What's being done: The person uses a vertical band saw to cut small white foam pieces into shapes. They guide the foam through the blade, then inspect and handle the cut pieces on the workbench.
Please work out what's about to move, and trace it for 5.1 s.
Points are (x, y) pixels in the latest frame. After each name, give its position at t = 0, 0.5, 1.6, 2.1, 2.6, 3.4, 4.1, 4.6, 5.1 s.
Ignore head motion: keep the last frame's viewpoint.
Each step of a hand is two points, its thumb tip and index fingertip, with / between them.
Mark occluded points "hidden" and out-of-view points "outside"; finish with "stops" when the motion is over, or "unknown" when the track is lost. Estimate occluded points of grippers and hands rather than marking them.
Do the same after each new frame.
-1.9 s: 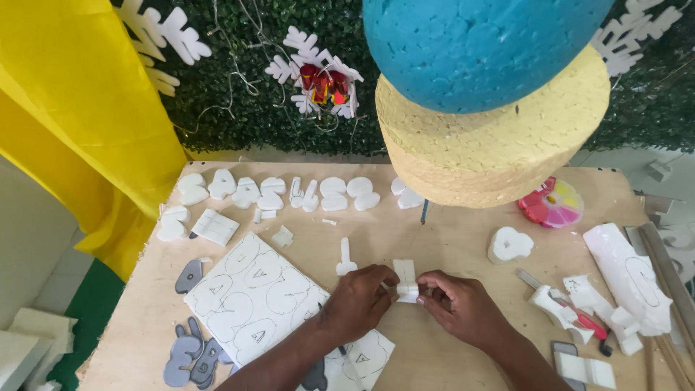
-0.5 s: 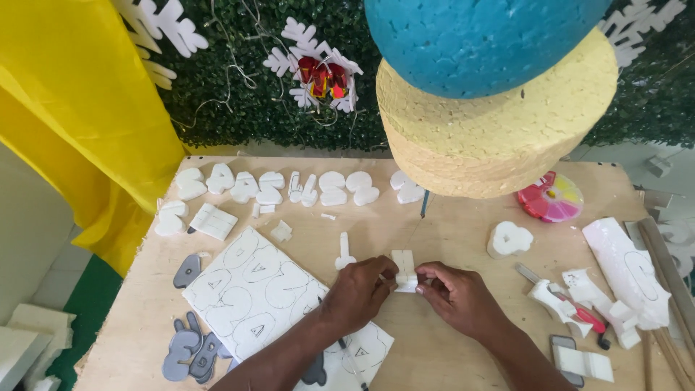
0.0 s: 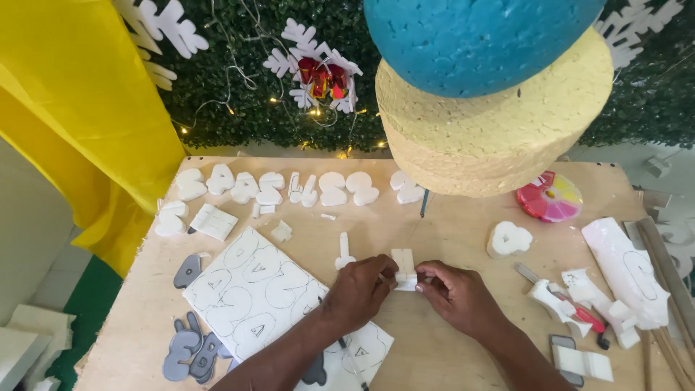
white foam letter piece: (402, 269) (402, 268) (401, 265) (401, 264) (402, 262) (401, 260) (401, 257) stops
left hand: (389, 281)/(392, 275) (389, 280)/(392, 271) (388, 277)/(393, 268) (389, 276)/(392, 266) (390, 275)/(389, 262) (391, 271)/(382, 274) (392, 268)/(384, 274) stops
right hand: (419, 288)/(417, 274) (419, 286)/(417, 273) (420, 282)/(418, 269) (419, 280)/(418, 266) (419, 279)/(416, 262) (420, 276)/(416, 261) (420, 273)/(417, 258) stops

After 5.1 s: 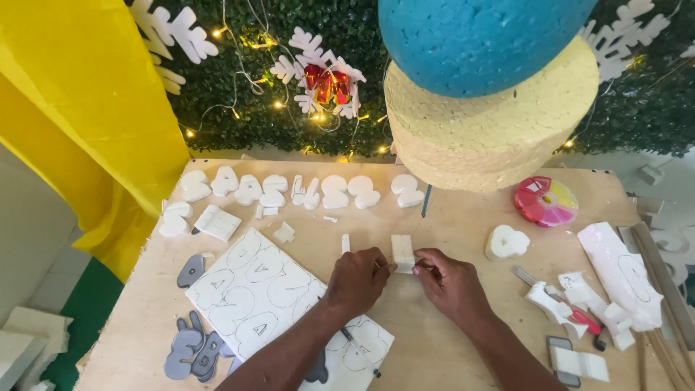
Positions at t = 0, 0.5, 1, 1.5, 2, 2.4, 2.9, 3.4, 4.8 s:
right hand: (419, 270)/(417, 255) (418, 268)/(416, 254) (418, 267)/(416, 252) (423, 263)/(418, 259) (422, 263)/(418, 261) (421, 262)/(418, 260) (421, 261)/(417, 250) (420, 258)/(410, 244) (418, 256)/(410, 241)

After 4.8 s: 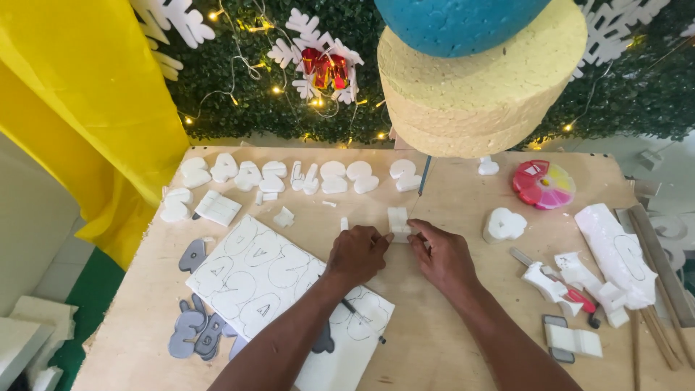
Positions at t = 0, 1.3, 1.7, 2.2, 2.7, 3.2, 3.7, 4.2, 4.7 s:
white foam letter piece: (396, 225) (392, 222) (389, 222) (391, 233) (393, 246) (405, 269) (392, 248) (401, 263) (408, 269)
white foam letter slice: hidden hidden (403, 214) (418, 216) (432, 225) (443, 236) (421, 293) (428, 335) (428, 335)
left hand: (385, 239)/(382, 249) (380, 236)/(380, 246) (379, 238)/(380, 249) (378, 233)/(381, 221) (388, 258)/(387, 244) (389, 276)/(396, 262) (390, 258)/(386, 241) (387, 266)/(398, 250) (396, 275)/(405, 243)
right hand: (417, 238)/(409, 224) (415, 233)/(408, 220) (417, 228)/(408, 214) (427, 233)/(424, 218) (439, 249)/(439, 233) (450, 256)/(452, 240) (427, 301)/(431, 290) (425, 288)/(435, 277) (415, 286)/(422, 273)

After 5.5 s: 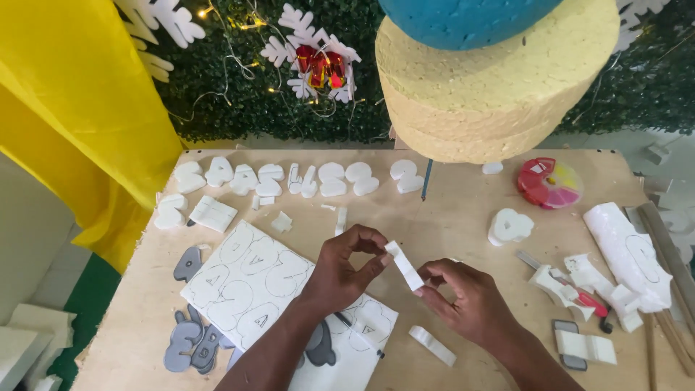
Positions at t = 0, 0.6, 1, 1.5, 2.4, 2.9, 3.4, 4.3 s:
white foam letter piece: (404, 266) (402, 269) (402, 269) (413, 260) (406, 277) (409, 276) (414, 281) (403, 273)
left hand: (388, 258)/(385, 247) (385, 252)/(385, 248) (380, 251)/(382, 244) (383, 259)/(389, 247) (392, 275)/(396, 257) (395, 279)/(399, 260) (398, 277)/(402, 261) (395, 270)/(394, 250)
right hand: (419, 291)/(423, 278) (416, 292)/(423, 288) (420, 287)/(427, 283) (425, 281)/(432, 249) (417, 293)/(422, 269) (420, 290)/(421, 273) (437, 274)/(428, 261) (413, 284)/(408, 267)

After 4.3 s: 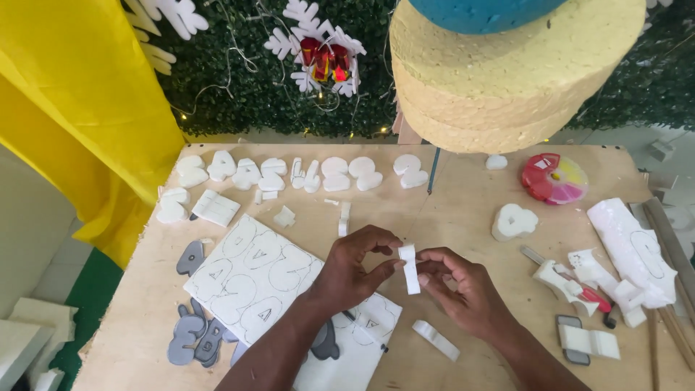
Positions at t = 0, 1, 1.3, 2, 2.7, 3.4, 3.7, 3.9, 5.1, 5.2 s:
left hand: (402, 265)/(401, 245) (390, 259)/(400, 242) (392, 263)/(404, 243) (398, 280)/(407, 260) (398, 280)/(406, 265) stops
right hand: (420, 279)/(415, 262) (417, 281)/(415, 260) (417, 280)/(418, 257) (425, 279)/(423, 255) (428, 298)/(428, 279) (422, 287)/(419, 271) (422, 284)/(420, 267) (422, 284)/(419, 266) stops

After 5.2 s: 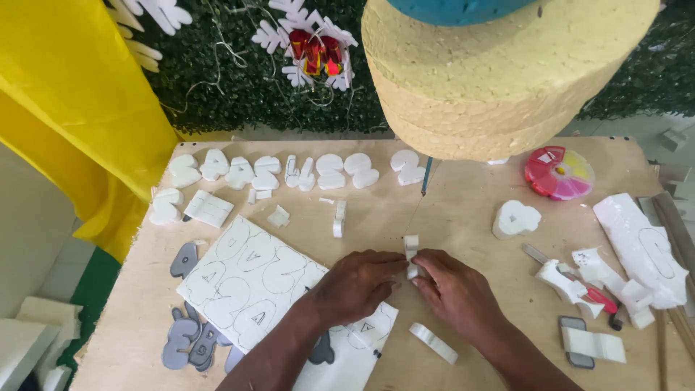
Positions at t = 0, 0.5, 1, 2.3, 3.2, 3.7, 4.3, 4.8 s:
right hand: (419, 280)/(417, 263) (420, 280)/(414, 256) (420, 278)/(413, 255) (418, 276)/(413, 252) (418, 274)/(413, 251) (419, 272)/(413, 250) stops

